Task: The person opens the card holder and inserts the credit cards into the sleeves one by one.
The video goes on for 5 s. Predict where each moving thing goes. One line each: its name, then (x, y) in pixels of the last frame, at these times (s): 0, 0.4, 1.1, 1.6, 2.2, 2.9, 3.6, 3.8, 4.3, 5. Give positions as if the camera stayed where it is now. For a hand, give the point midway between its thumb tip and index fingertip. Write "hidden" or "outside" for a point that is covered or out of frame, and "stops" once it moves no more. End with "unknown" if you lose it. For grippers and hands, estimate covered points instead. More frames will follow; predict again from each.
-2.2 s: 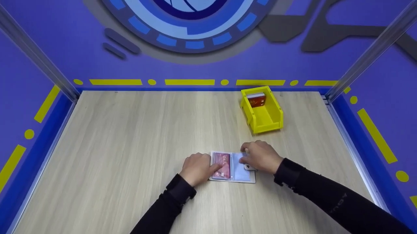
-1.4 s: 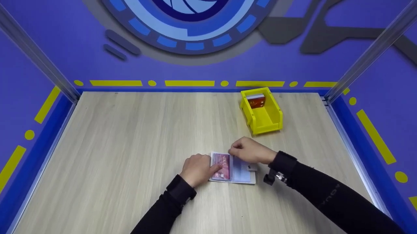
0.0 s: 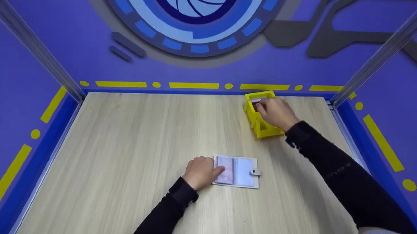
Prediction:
red credit card: (257, 107) (258, 106) (258, 104) (258, 104) (263, 99) (241, 168) (238, 170) (237, 170) (234, 170) (226, 170)
right hand: (259, 111) (261, 107) (262, 103) (261, 103) (266, 101) (248, 166) (245, 169) (244, 169) (242, 170) (237, 170)

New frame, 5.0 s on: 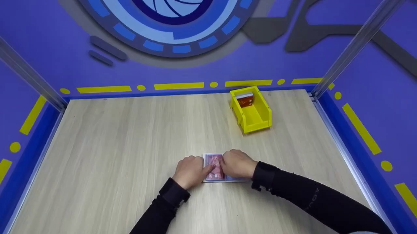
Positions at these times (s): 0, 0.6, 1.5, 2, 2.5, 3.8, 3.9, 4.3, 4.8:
right hand: (227, 166) (233, 162) (237, 161) (223, 157) (216, 157) (245, 101) (246, 100) stops

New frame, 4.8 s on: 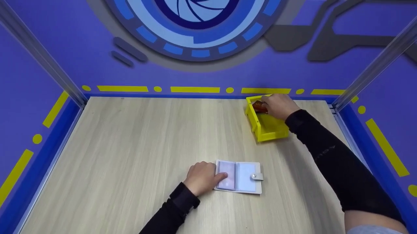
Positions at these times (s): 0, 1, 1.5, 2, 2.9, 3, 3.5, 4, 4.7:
white card holder: (237, 177) (238, 178) (238, 177) (237, 177) (237, 177) (237, 177) (237, 176) (237, 175) (227, 176)
red credit card: (261, 107) (244, 169) (245, 176) (239, 175) (228, 175) (227, 175) (227, 175) (227, 175) hidden
left hand: (222, 178) (222, 178) (222, 179) (222, 179) (222, 179) (222, 178) (222, 179) (221, 179) (214, 171)
right hand: (265, 108) (251, 166) (254, 175) (249, 174) (239, 176) (241, 174) (256, 177) (268, 174) (225, 167)

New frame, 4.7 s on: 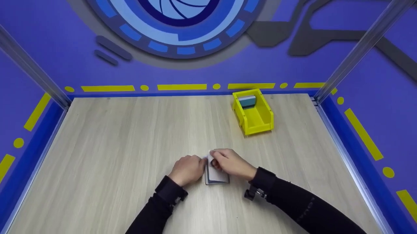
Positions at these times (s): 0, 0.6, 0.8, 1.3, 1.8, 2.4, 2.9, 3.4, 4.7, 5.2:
white card holder: (217, 169) (216, 169) (217, 169) (217, 169) (219, 167) (221, 164) (231, 143) (216, 159) (220, 166) (220, 167)
left hand: (204, 166) (204, 167) (206, 169) (206, 171) (207, 171) (210, 173) (215, 169) (212, 171) (214, 173) (214, 174)
right hand: (215, 160) (213, 170) (219, 169) (226, 169) (221, 166) (224, 162) (234, 150) (218, 166) (231, 177) (245, 168)

